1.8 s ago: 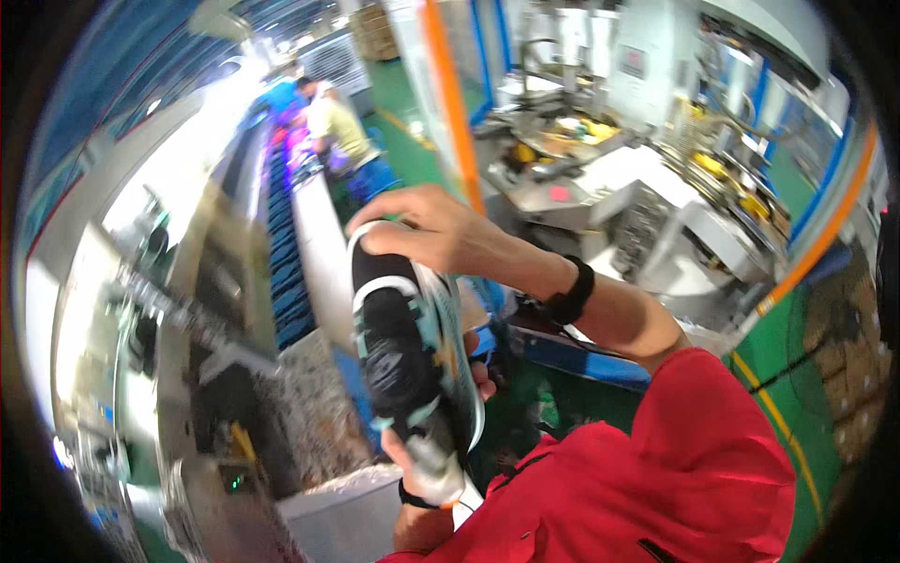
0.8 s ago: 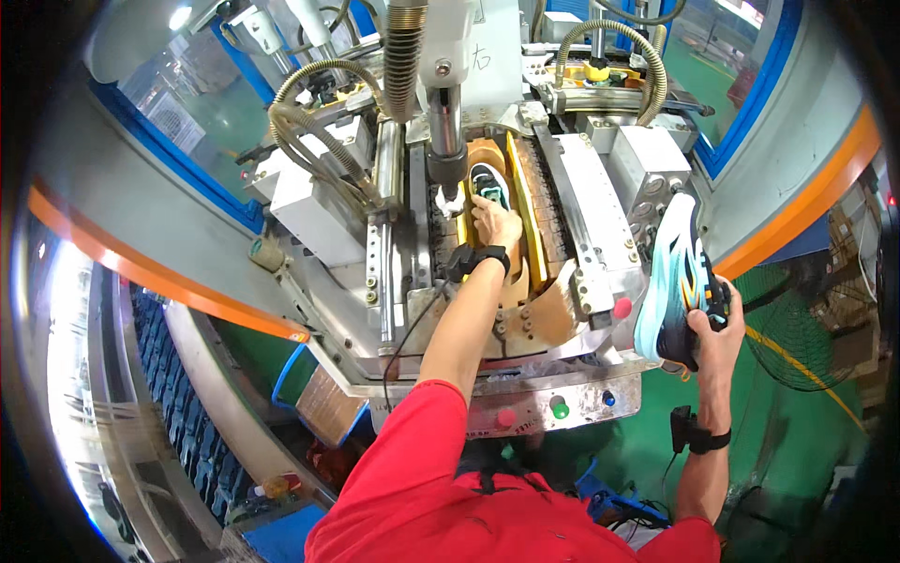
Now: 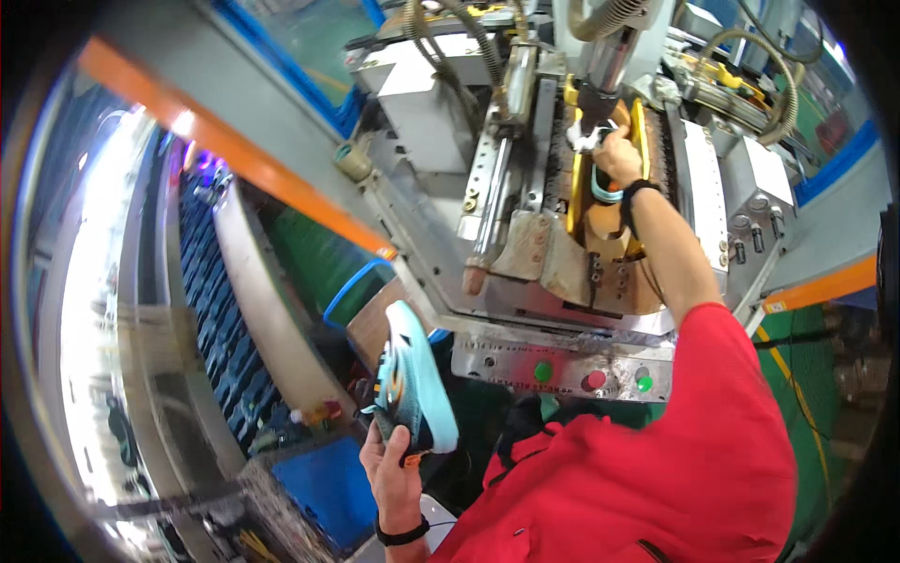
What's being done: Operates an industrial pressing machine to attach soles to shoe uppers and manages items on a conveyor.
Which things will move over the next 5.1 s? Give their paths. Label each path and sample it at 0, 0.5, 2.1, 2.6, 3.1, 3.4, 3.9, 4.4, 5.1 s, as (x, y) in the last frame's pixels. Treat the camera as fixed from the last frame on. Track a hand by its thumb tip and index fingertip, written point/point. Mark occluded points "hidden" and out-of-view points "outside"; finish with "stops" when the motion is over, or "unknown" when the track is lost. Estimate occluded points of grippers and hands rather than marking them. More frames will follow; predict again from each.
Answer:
black and turquoise sneaker: (413, 387) (450, 459) outside stops
black and turquoise sneaker: hidden hidden (176, 561) outside (684, 374) (775, 325) (786, 243) (598, 170) (608, 174)
black and turquoise sneaker: hidden hidden hidden hidden (785, 264) (785, 264) (659, 166) (446, 357) (430, 559)
left hand: (405, 429)/(398, 405) (440, 497)/(444, 486) (380, 562)/(376, 549) outside/(303, 526) (646, 406)/(623, 344) (690, 229)/(662, 214) (629, 180)/(619, 179) (434, 412)/(423, 382) (449, 509)/(452, 504)
right hand: (604, 148)/(622, 136) (531, 340)/(529, 338) unknown

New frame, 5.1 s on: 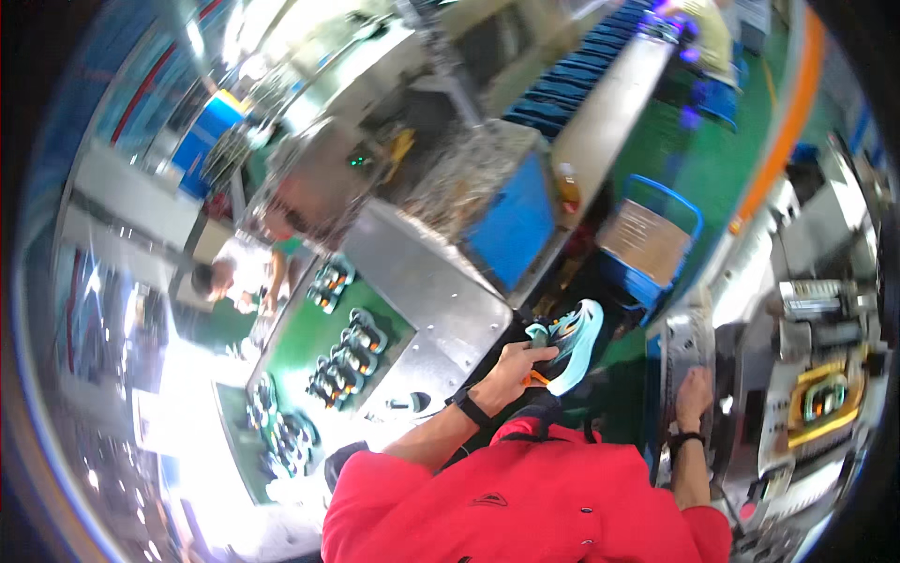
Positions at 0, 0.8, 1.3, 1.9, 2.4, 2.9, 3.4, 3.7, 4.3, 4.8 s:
black and turquoise sneaker: (565, 348) (351, 272) (330, 247) hidden hidden hidden hidden hidden hidden (348, 259)
black and turquoise sneaker: hidden (299, 86) (272, 123) (301, 120) (672, 293) (770, 531) hidden (833, 417) (826, 386) (826, 386)
black and turquoise sneaker: hidden hidden hidden hidden hidden (826, 458) (827, 396) (818, 386) (646, 282) (482, 341)
left hand: (555, 348)/(554, 349) (370, 276)/(370, 278) (365, 252)/(341, 254) (393, 244)/(435, 241) (621, 269)/(661, 295) (800, 452)/(798, 435) (816, 404)/(816, 392) (791, 382)/(788, 378) (608, 302)/(607, 288) (483, 344)/(486, 345)
right hand: (692, 373)/(692, 373) (302, 84)/(304, 72) (263, 132)/(264, 115) (326, 97)/(300, 81) (703, 336)/(760, 289) (758, 540)/(770, 546) unknown

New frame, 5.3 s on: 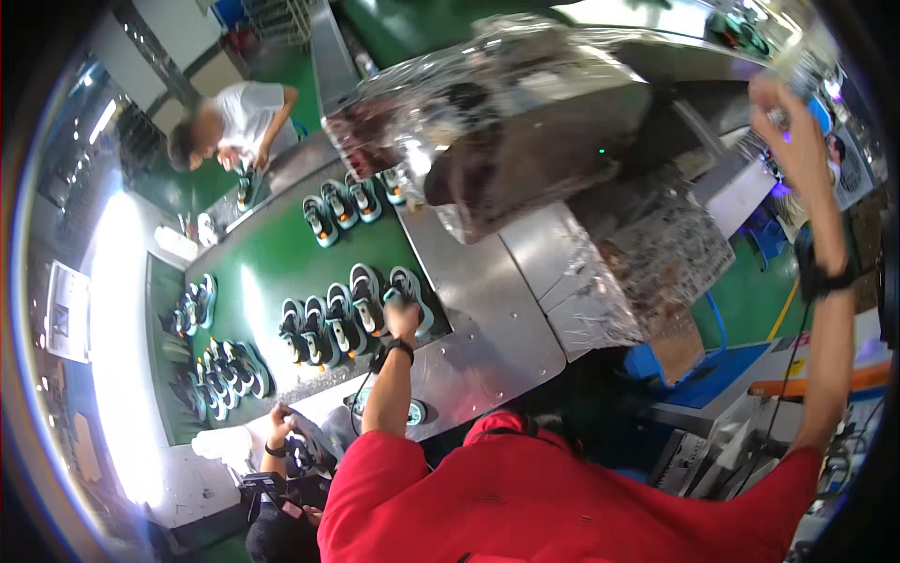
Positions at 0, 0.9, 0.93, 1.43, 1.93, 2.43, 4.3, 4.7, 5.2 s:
black and turquoise sneaker: (408, 298) (389, 293) stops
black and turquoise sneaker: hidden (730, 99) (757, 145) (762, 520) outside outside hidden hidden hidden
black and turquoise sneaker: hidden hidden hidden hidden outside outside (450, 309) (404, 271) (409, 262)
left hand: (417, 307)/(399, 301) (495, 309)/(490, 294) (529, 316)/(535, 308) (759, 501)/(756, 503) outside outside/(720, 551) (452, 319)/(441, 312) (425, 308)/(395, 300) (440, 301)/(411, 291)
right hand: (760, 114)/(759, 93) (771, 146)/(806, 74) (783, 193)/(831, 121) (732, 554)/(775, 533) outside outside (801, 291)/(806, 275) outside unknown

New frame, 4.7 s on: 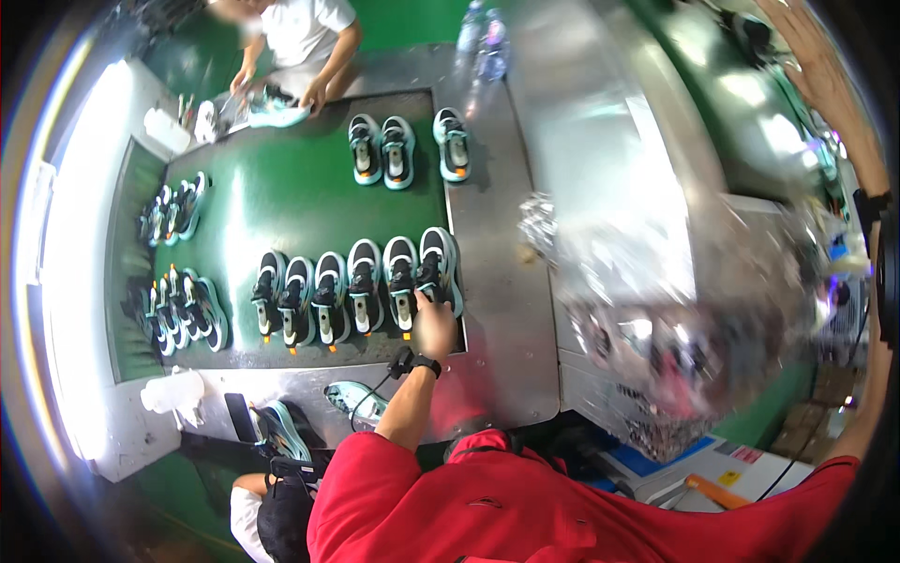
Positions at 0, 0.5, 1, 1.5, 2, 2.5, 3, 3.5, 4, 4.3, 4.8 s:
black and turquoise sneaker: hidden hidden hidden hidden outside outside outside (658, 554) (652, 561) (645, 562) (629, 545)
left hand: (442, 309)/(412, 289) (460, 307)/(432, 284) (589, 407)/(592, 372) outside outside outside outside/(660, 562) (661, 545)/(659, 535) (653, 549)/(649, 543) (643, 550)/(640, 545) (604, 534)/(604, 522)

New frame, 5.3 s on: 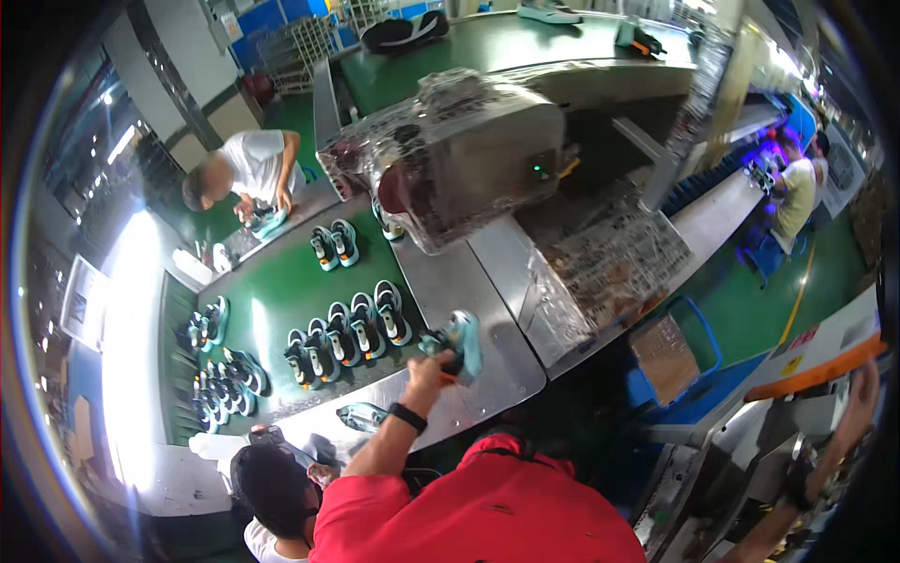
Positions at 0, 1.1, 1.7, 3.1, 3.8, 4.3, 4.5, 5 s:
black and turquoise sneaker: (456, 348) (359, 233) stops
black and turquoise sneaker: hidden (465, 30) (772, 357) (755, 562) (756, 552) stops
black and turquoise sneaker: hidden hidden hidden (745, 532) (727, 444) (728, 454) (720, 461) (659, 442)
left hand: (451, 352)/(449, 349) (429, 282)/(432, 280) (704, 329)/(743, 359) (745, 526)/(741, 523) (726, 442)/(723, 434) (726, 452)/(724, 444) (716, 458)/(715, 449) (641, 456)/(642, 440)
right hand: (862, 340)/(869, 319) (440, 10)/(449, 8) (804, 253)/(798, 231) outside (684, 502)/(691, 502) unknown

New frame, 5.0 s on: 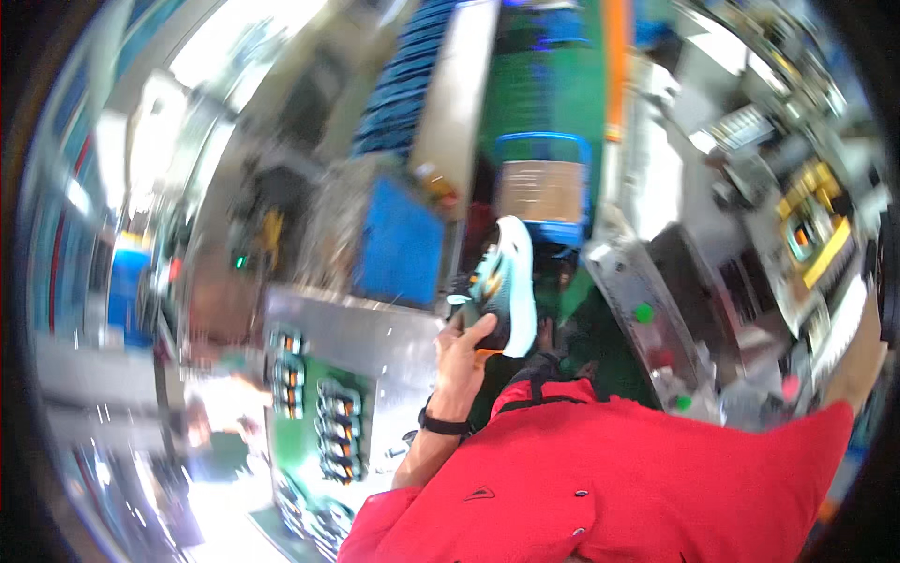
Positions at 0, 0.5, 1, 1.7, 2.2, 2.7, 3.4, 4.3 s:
black and turquoise sneaker: (501, 289) (363, 389) (321, 379) hidden hidden hidden hidden (328, 398)
black and turquoise sneaker: hidden (192, 225) (195, 180) (166, 215) (595, 188) (822, 377) (808, 246) (788, 223)
black and turquoise sneaker: hidden hidden hidden hidden (841, 276) (820, 234) (803, 205) (503, 331)
left hand: (490, 319)/(484, 304) (380, 387)/(380, 387) (362, 372)/(347, 387) (329, 347)/(335, 322) (558, 237)/(568, 185) (792, 248)/(778, 224) (746, 235)/(744, 238) (511, 349)/(507, 341)

